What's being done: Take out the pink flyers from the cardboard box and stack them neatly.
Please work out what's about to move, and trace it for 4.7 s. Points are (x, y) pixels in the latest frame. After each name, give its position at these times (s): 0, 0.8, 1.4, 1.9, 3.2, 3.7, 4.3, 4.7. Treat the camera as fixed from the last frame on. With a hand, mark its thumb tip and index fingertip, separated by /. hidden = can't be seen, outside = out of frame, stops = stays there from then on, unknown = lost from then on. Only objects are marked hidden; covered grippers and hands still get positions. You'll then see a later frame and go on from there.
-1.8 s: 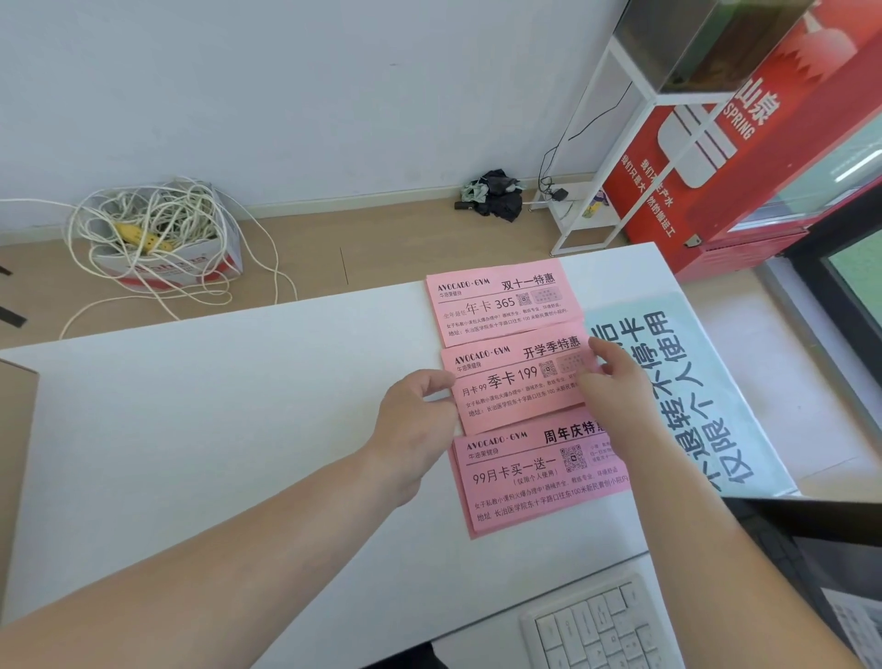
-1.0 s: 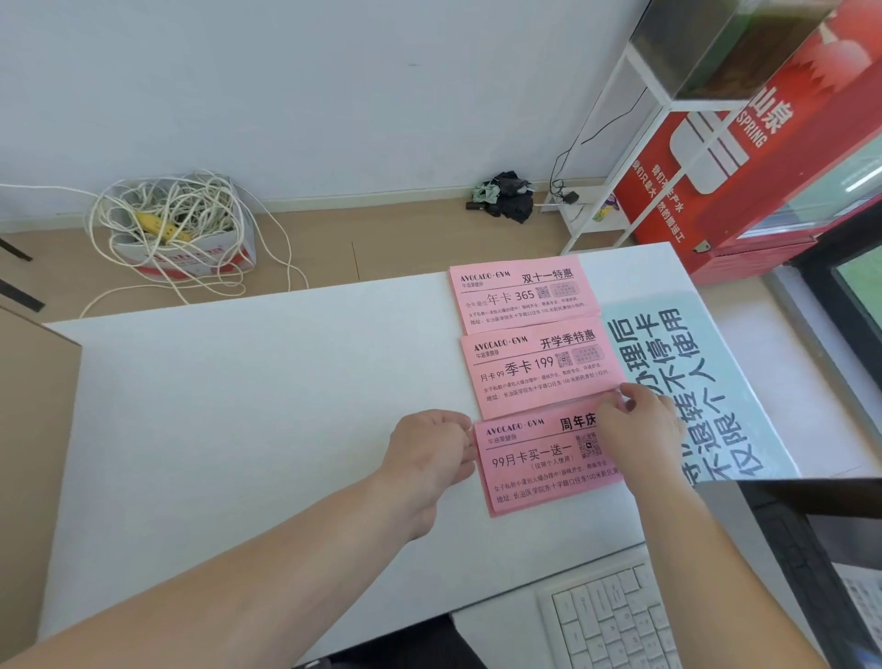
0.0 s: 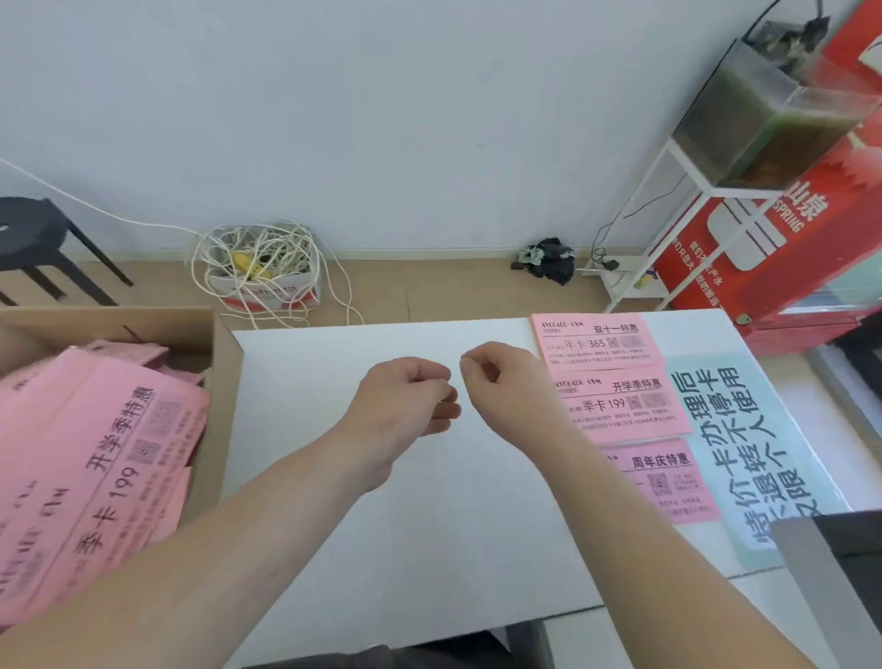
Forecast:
bundle of pink 199 flyers: (96, 483) (38, 518) (36, 515) (80, 499) (49, 449) (354, 403) (374, 432) (371, 427)
left hand: (439, 390)/(449, 381) outside outside (12, 637)/(52, 576) outside (276, 437)/(280, 428) (294, 416)/(313, 427) (330, 463)/(307, 427)
right hand: (471, 364)/(465, 379) (81, 433)/(83, 400) (119, 435)/(90, 391) (128, 449)/(100, 397) (172, 385)/(148, 369) (420, 393)/(420, 373) (434, 377)/(434, 393) (427, 367)/(431, 392)

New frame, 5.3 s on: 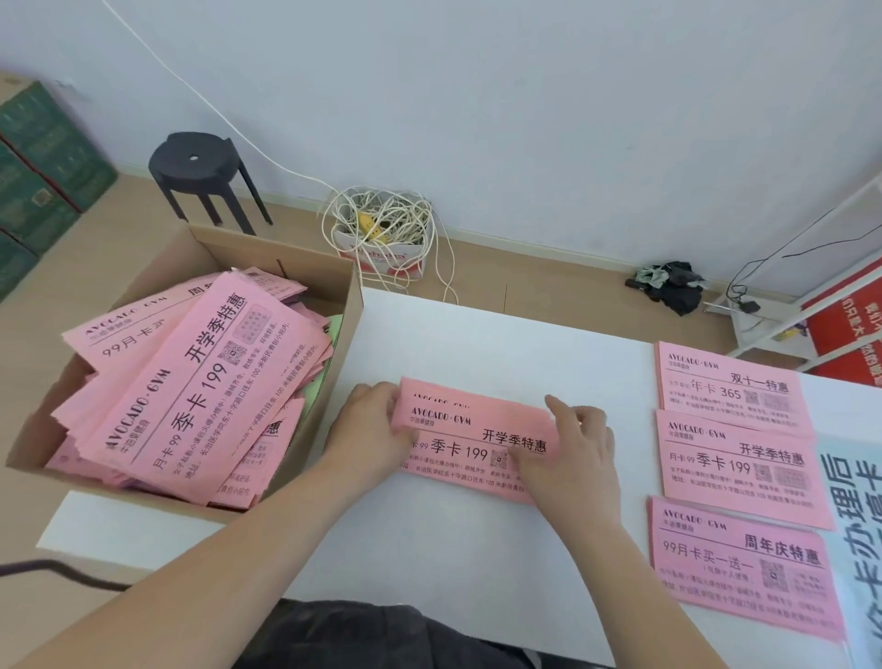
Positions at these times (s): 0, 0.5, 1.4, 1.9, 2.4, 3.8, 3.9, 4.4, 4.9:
bundle of pink 199 flyers: (475, 441) (439, 426) (431, 437) (425, 435) (435, 442) (498, 427) (500, 427) (616, 401) (775, 451)
left hand: (412, 430)/(407, 401) (467, 513)/(473, 487) (378, 443)/(388, 416) (444, 481)/(478, 457) (413, 443)/(416, 415) (428, 431)/(437, 409) (429, 431)/(439, 409) (527, 410)/(547, 383) (684, 449)/(699, 439)
right hand: (520, 445)/(547, 399) (489, 406)/(504, 460) (509, 410)/(504, 459) (469, 403)/(472, 448) (457, 410)/(472, 449) (562, 448)/(563, 417) (561, 445)/(564, 416) (691, 433)/(695, 402) (838, 476)/(818, 463)

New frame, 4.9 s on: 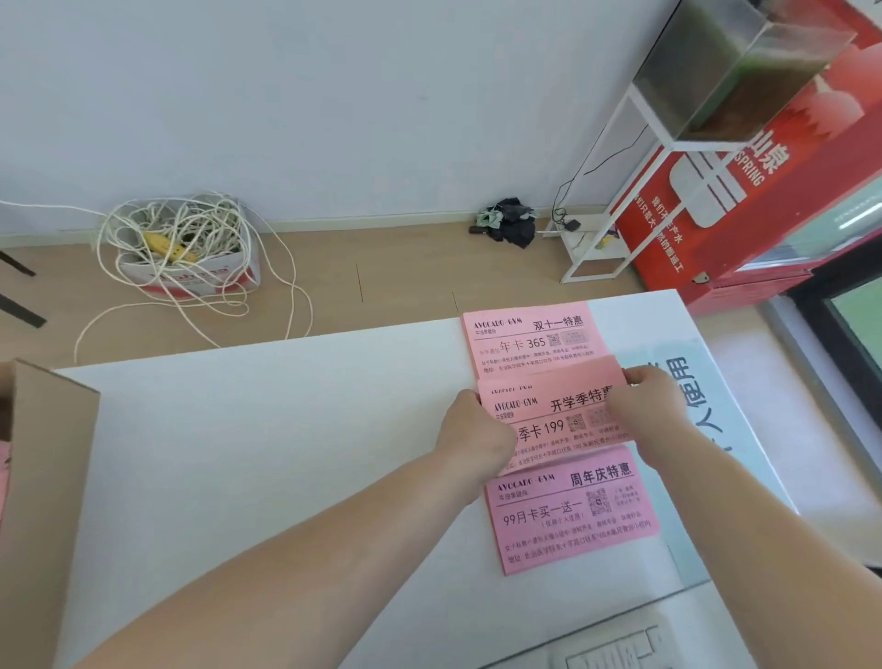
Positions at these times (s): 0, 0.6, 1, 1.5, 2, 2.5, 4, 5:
bundle of pink 199 flyers: outside outside outside outside outside outside outside (74, 534)
left hand: (496, 428)/(508, 411) (497, 431)/(488, 393) (510, 438)/(498, 401) (501, 438)/(506, 401) (479, 444)/(488, 413) (180, 462)/(199, 438) outside outside
right hand: (624, 399)/(610, 390) (611, 420)/(616, 378) (603, 420)/(613, 372) (611, 421)/(616, 380) (606, 421)/(620, 380) (259, 413)/(231, 402) outside outside

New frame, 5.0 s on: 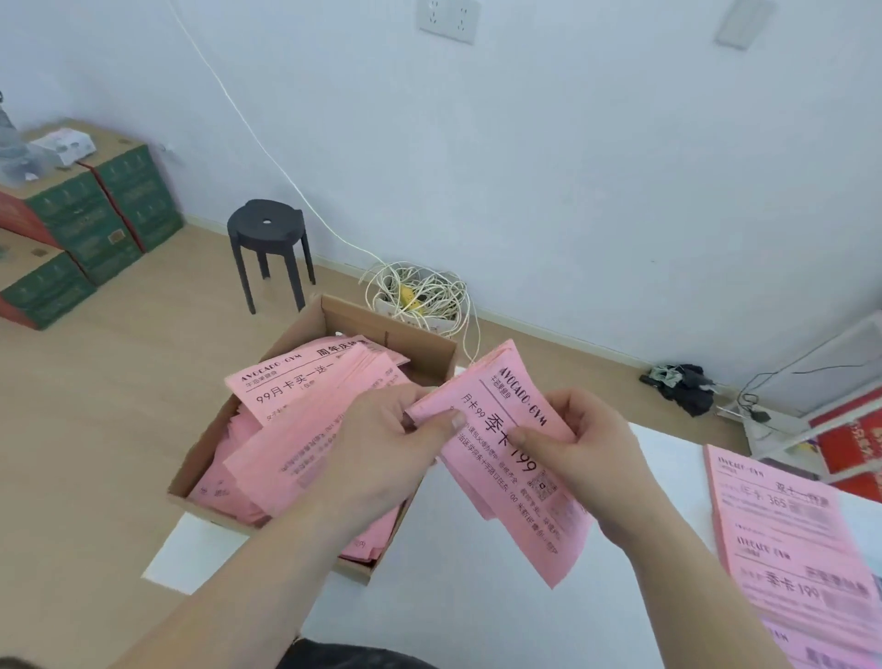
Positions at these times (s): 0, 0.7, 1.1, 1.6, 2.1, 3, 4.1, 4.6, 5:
bundle of pink 199 flyers: (510, 455) (605, 537) (607, 560) (577, 523) (587, 541) (580, 536) (560, 532) (554, 532) (594, 524)
left hand: (457, 413)/(455, 421) (556, 513)/(540, 528) (538, 517)/(529, 485) (519, 499)/(534, 509) (546, 577)/(551, 538) (526, 553)/(531, 563) (474, 532)/(493, 542) (486, 484)/(491, 507) (511, 488)/(518, 484)
right hand: (513, 437)/(527, 419) (617, 529)/(604, 514) (596, 536)/(588, 529) (566, 512)/(552, 535) (578, 508)/(563, 558) (560, 514)/(567, 571) (575, 528)/(587, 568) (544, 564)/(533, 555) (637, 566)/(645, 537)

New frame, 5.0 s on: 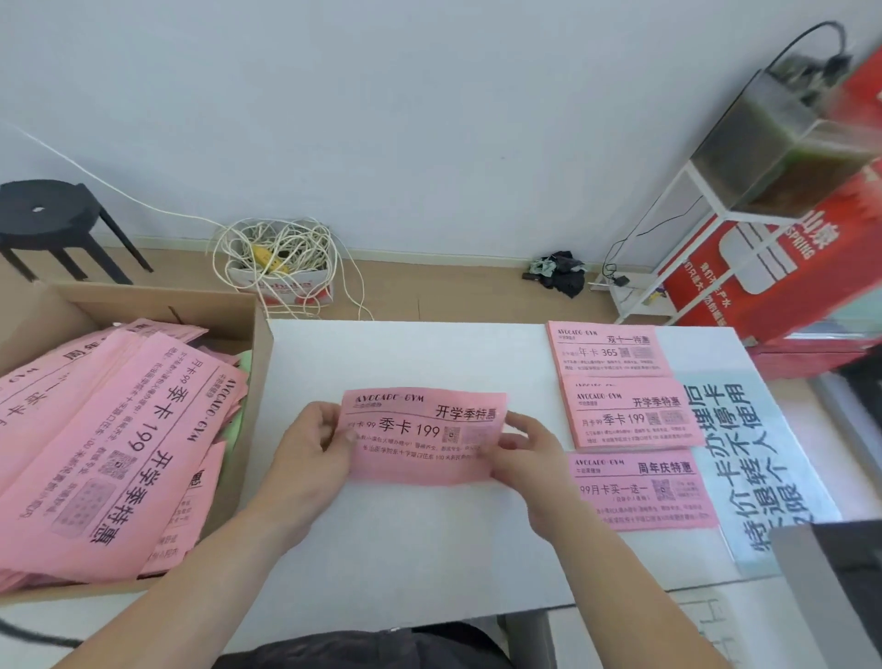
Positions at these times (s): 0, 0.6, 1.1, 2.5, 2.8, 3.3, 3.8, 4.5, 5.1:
bundle of pink 199 flyers: (422, 436) (445, 445) (523, 402) (621, 421) (618, 420) (619, 420) (624, 401) stops
bundle of pink 199 flyers: (117, 455) (117, 455) (117, 455) (117, 455) (117, 455) (117, 455) (117, 455) (189, 442) (214, 428)
left hand: (347, 429)/(353, 423) (380, 456)/(397, 436) (457, 399)/(466, 386) (616, 443)/(592, 404) (599, 438)/(593, 406) (595, 439)/(590, 414) (538, 387)/(533, 384) (42, 485)/(37, 464) (107, 517)/(83, 546)
right hand: (486, 454)/(492, 425) (513, 461)/(499, 424) (595, 397)/(588, 384) (675, 403)/(679, 380) (686, 412)/(676, 386) (684, 413)/(675, 390) (542, 348)/(526, 342) (192, 398)/(169, 391) (128, 394)/(160, 381)

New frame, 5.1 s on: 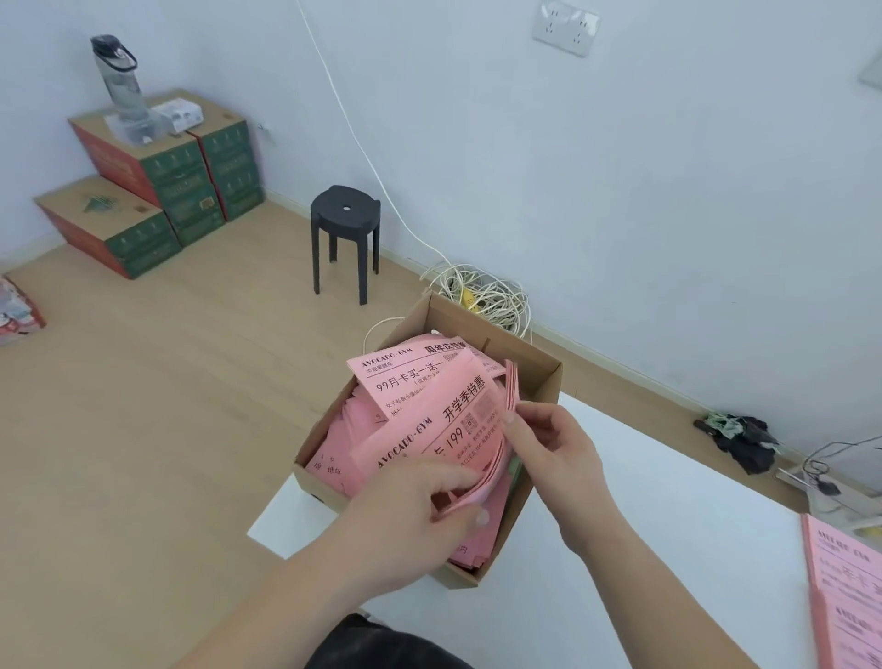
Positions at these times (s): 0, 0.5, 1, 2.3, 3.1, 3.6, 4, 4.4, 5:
bundle of pink 199 flyers: (493, 455) (467, 449) (485, 466) (486, 468) (559, 432) (646, 556) (673, 543) (655, 551) (655, 555)
left hand: (485, 506)/(464, 519) (408, 434)/(418, 423) (433, 452)/(444, 426) (421, 472)/(453, 464) (518, 454)/(554, 452) (631, 525)/(652, 513) (631, 512)/(648, 514) (617, 537)/(632, 510) (603, 535)/(622, 528)
right hand: (506, 413)/(512, 409) (482, 421)/(502, 419) (518, 436)/(517, 414) (501, 425)/(526, 369) (605, 435)/(592, 421) (694, 543)/(697, 537) (768, 582)/(779, 591) (758, 601)/(746, 584) (747, 615)/(734, 601)

